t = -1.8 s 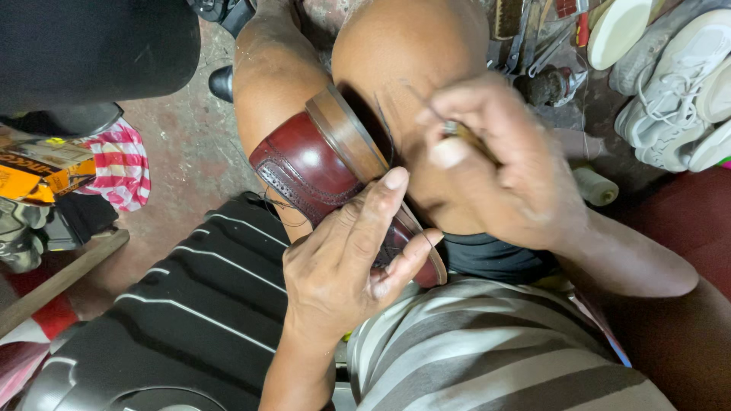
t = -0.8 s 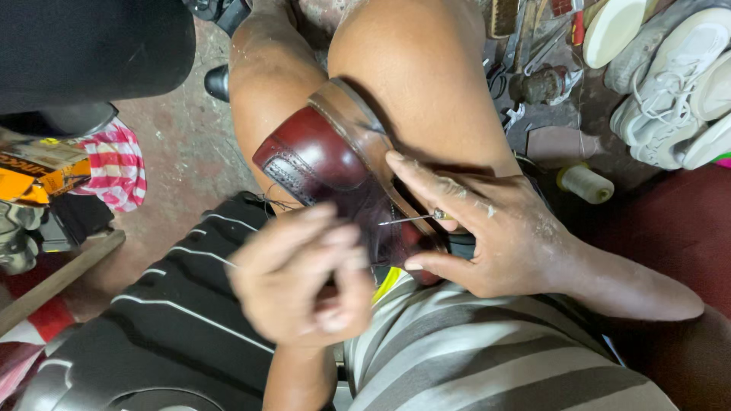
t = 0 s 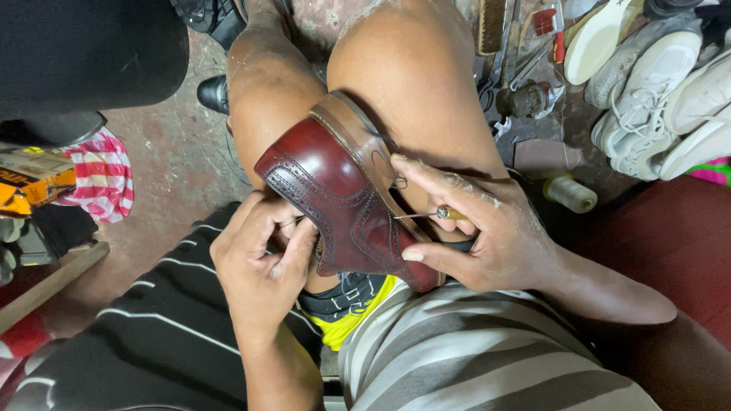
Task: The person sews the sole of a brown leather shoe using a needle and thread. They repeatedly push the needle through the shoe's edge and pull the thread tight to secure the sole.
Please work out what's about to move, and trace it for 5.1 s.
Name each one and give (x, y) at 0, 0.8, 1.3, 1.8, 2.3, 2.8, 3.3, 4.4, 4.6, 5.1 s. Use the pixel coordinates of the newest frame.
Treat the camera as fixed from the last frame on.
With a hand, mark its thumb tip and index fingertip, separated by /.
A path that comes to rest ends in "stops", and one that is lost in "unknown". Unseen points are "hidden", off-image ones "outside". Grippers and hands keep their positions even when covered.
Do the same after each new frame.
burgundy leather brogue shoe: (348, 196) (372, 187) (365, 185) (353, 189) (345, 189) (337, 196) (343, 197) (351, 200) (347, 197) (347, 194)
wooden-handled stitching awl: (443, 212) (438, 208) (427, 196) (435, 207) (433, 191) (421, 199) (447, 215) (456, 170) (469, 166) (418, 212)
dark sewing thread: (388, 177) (402, 181) (403, 190) (408, 180) (406, 177) (398, 181) (393, 185) (404, 189) (408, 188) hidden
left hand: (311, 213)/(299, 210) (388, 188)/(381, 164) (400, 206)/(390, 187) (295, 202)/(292, 192) (287, 217)/(254, 257) (250, 200)/(238, 207) (308, 230)/(299, 231) (313, 214)/(284, 250) (308, 222)/(288, 262) (325, 226)/(325, 205)
right hand: (414, 256)/(403, 159) (441, 208)/(415, 156) (432, 198)/(408, 151) (416, 255)/(422, 147) (379, 237)/(410, 129) (375, 243)/(397, 138) (419, 268)/(456, 135) (416, 182)/(445, 170) (435, 183)/(458, 178) (386, 225)/(404, 212)

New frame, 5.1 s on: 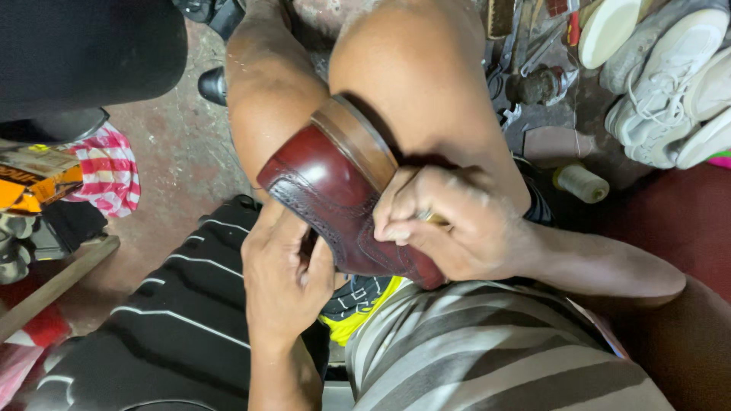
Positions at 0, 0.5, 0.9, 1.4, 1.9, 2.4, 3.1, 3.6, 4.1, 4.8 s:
burgundy leather brogue shoe: (352, 196) (352, 192) (365, 189) (369, 202) (364, 210) (375, 263) (373, 256) (354, 229) (363, 211) (354, 189)
wooden-handled stitching awl: (425, 215) (428, 212) (431, 210) (433, 207) (434, 192) (554, 176) (358, 272) (377, 247) (429, 201) (415, 198)
dark sewing thread: hidden hidden hidden hidden (267, 213) (302, 228) (347, 247) (376, 232) (412, 214) (269, 209)
left hand: (329, 229)/(329, 207) (336, 225)/(306, 259) (347, 225)/(310, 252) (311, 229)/(307, 231) (376, 218)/(359, 202) (285, 234)/(313, 172) (287, 225)/(322, 162) (299, 233)/(315, 172) (386, 246)/(360, 193) (381, 231)/(354, 194)
right hand: (392, 228)/(411, 215) (380, 224)/(396, 220) (396, 213)/(410, 203) (401, 205)/(415, 201) (408, 201)/(414, 201) (557, 151)/(516, 157) (397, 276)/(351, 268) (417, 254)/(386, 241) (451, 209)/(423, 199) (428, 198)/(427, 187)

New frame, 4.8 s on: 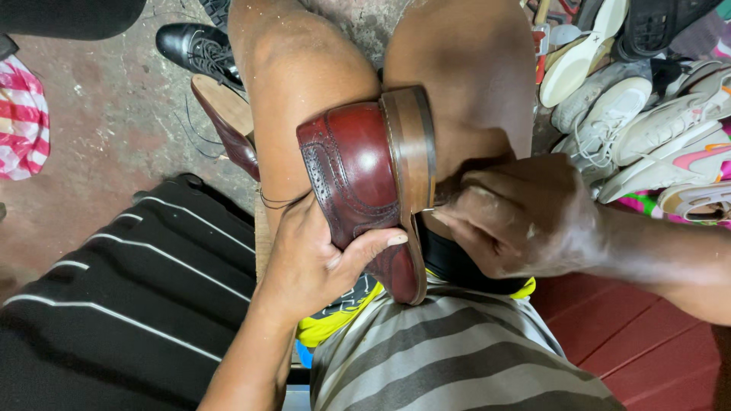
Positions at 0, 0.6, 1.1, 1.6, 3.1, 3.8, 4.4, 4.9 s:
burgundy leather brogue shoe: (375, 192) (398, 231) (437, 201) (426, 208) (376, 216) (381, 208) (371, 209) (363, 201)
wooden-handled stitching awl: (440, 209) (479, 208) (519, 176) (517, 192) (435, 209) (439, 208) (446, 206) (451, 204)
dark sewing thread: (274, 202) (311, 206) (343, 210) (343, 218) hidden hidden hidden (426, 218)
left hand: (399, 239)/(375, 197) (369, 264)/(364, 210) (336, 242)/(333, 229) (323, 265)/(316, 256) (358, 224)/(360, 224) (357, 226)/(366, 215) (343, 241)/(350, 227) (334, 228)/(337, 222)
right hand: (451, 210)/(456, 199) (449, 213)/(447, 203) (501, 191)/(500, 180) (495, 201)/(496, 192) (444, 215)/(440, 205) (444, 214)/(451, 204) (425, 229)/(457, 200) (420, 247)/(490, 189)

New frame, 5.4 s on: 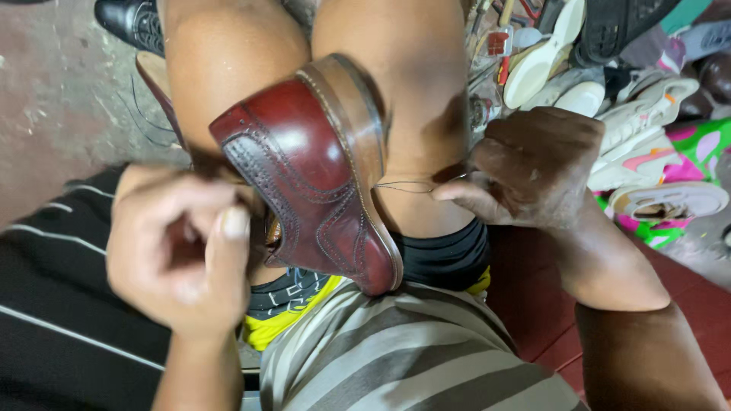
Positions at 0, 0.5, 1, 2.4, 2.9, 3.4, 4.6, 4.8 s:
burgundy leather brogue shoe: (315, 183) (329, 164) (324, 161) (324, 168) (332, 176) (334, 181) (329, 173) (332, 174)
wooden-handled stitching awl: (468, 175) (436, 203) (418, 191) (453, 192) (422, 196) (437, 166) (408, 216) (417, 226)
dark sewing thread: (404, 186) (399, 206) (367, 206) (351, 204) (400, 248) (396, 241) (406, 229) (397, 225)
left hand: (257, 197)/(235, 186) (390, 212)/(396, 199) (336, 227)/(320, 194) (362, 209)/(324, 146) (404, 240)/(362, 157) (403, 241)/(392, 188) (400, 218)/(396, 148) (399, 226)/(405, 180)
right hand: (428, 191)/(493, 166) (413, 252)/(457, 186) (384, 192)/(393, 178) (413, 200)/(421, 191) (385, 212)/(373, 191) (401, 171)/(407, 155) (401, 232)/(389, 170) (387, 262)/(388, 170)

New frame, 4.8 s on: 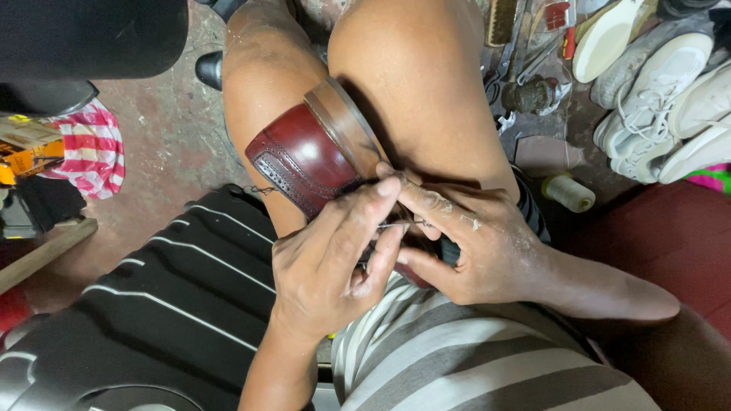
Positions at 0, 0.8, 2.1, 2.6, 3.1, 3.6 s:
wooden-handled stitching awl: (423, 221) (441, 210) (436, 190) (476, 198) (430, 187) (453, 178)
dark sewing thread: (388, 223) (414, 198) (409, 180) (411, 188) (401, 186) (402, 180)
left hand: (400, 223)/(381, 183) (328, 203)/(301, 226) (318, 211)/(323, 190) (326, 207)/(321, 197) (331, 203)/(323, 191) (307, 201)/(274, 232)
right hand: (400, 257)/(387, 172) (388, 253)/(398, 151) (389, 223)/(406, 117) (446, 244)/(456, 118) (416, 216)/(426, 184) (425, 184)/(433, 181)

